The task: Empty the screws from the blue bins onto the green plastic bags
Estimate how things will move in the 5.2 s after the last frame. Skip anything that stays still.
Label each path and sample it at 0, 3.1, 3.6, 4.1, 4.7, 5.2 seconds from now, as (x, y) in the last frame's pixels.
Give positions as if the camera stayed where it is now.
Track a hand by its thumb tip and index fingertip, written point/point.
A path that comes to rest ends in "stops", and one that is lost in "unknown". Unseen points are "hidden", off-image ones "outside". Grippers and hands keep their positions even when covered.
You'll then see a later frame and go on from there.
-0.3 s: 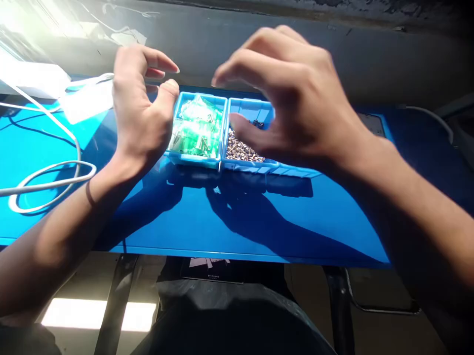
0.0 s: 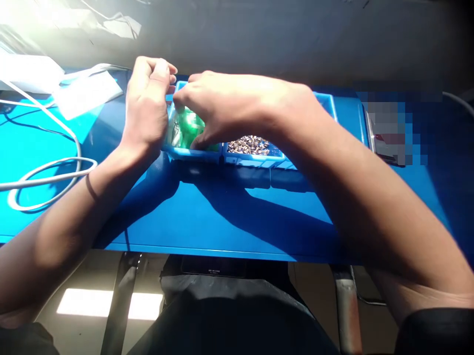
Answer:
bunch of green plastic bags: (190, 128) hidden hidden (231, 198) (245, 209) (249, 199)
small green plastic bag: hidden (210, 117) (240, 222) (185, 189) (174, 191) (174, 191)
left hand: (156, 78)/(171, 71) (217, 125)/(197, 113) (213, 229)/(232, 220) (191, 222)/(209, 193) (223, 224)/(236, 207) (244, 249)/(262, 240)

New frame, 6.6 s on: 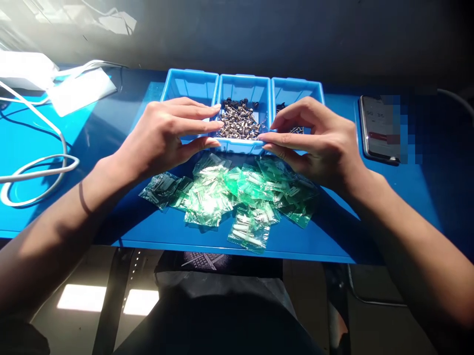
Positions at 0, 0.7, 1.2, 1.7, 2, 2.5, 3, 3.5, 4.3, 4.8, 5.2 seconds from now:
bunch of green plastic bags: (238, 195) (237, 190) (241, 189) (237, 190) (237, 190) (234, 188) (234, 187) (231, 187) (243, 181) (238, 188) (242, 187)
left hand: (216, 145)/(223, 126) (200, 218)/(227, 193) (178, 191)/(206, 175) (215, 141)/(221, 123) (214, 162)/(232, 139) (185, 200)/(202, 183) (157, 208)/(169, 187) (185, 223)/(190, 200) (223, 218)/(248, 196) (213, 187)/(230, 176) (220, 200)/(242, 187)
right hand: (271, 144)/(257, 140) (269, 207)/(249, 197) (278, 203)/(270, 189) (276, 149)/(256, 137) (264, 158)/(251, 149) (248, 198)/(229, 190) (233, 200)/(223, 188) (254, 186)/(244, 174) (249, 233)/(237, 223) (265, 214)/(255, 208) (265, 208)/(261, 186)

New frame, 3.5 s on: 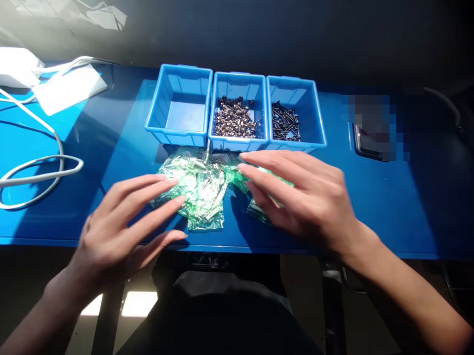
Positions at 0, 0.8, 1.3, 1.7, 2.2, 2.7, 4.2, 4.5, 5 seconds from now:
bunch of green plastic bags: (228, 185) (240, 179) (235, 186) (239, 185) (242, 185) (243, 186) (232, 187) (236, 190) (236, 190)
left hand: (182, 223)/(187, 199) (221, 217)/(246, 194) (211, 185)/(227, 175) (217, 199)/(240, 185) (230, 212)/(248, 194) (225, 215)/(245, 201) (196, 228)/(216, 213) (207, 167)/(227, 146) (206, 144)/(222, 135)
right hand: (251, 184)/(241, 172) (247, 230)/(235, 222) (263, 212)/(252, 206) (263, 206)/(258, 184) (292, 208)/(287, 185) (288, 208)/(278, 188) (246, 217)/(241, 194) (264, 158)/(246, 144) (261, 144)/(250, 144)

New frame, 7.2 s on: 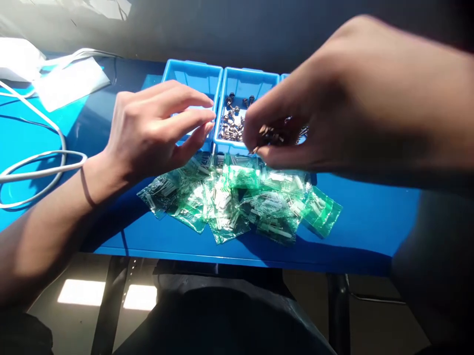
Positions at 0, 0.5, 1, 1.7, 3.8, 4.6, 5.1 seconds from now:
pile of silver screws: (271, 135) (248, 164) (230, 186) stops
left hand: (204, 136)/(214, 122) (209, 145)/(225, 132) (211, 145)/(224, 133) (214, 145)/(221, 134) (216, 148)/(224, 133) (217, 147)/(220, 134) (216, 146)/(222, 136)
right hand: (257, 140)/(258, 144) (230, 172)/(230, 197) unknown

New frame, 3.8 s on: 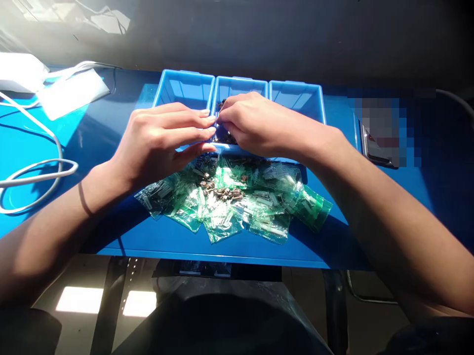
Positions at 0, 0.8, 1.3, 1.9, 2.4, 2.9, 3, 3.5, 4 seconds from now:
left hand: (209, 151)/(217, 138) (210, 151)/(213, 139) (210, 150)/(214, 140) (206, 146)/(215, 143) (198, 141)/(213, 142) (209, 150)/(215, 140) (207, 147)/(215, 139) (213, 148)/(213, 138) (209, 147)/(214, 141)

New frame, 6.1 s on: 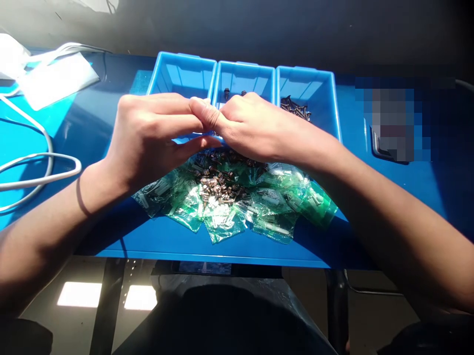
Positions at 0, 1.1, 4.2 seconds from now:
left hand: (206, 143)/(218, 132) (212, 143)/(215, 134) (216, 147)/(213, 133)
right hand: (185, 117)/(232, 147) (232, 124)/(246, 137) unknown

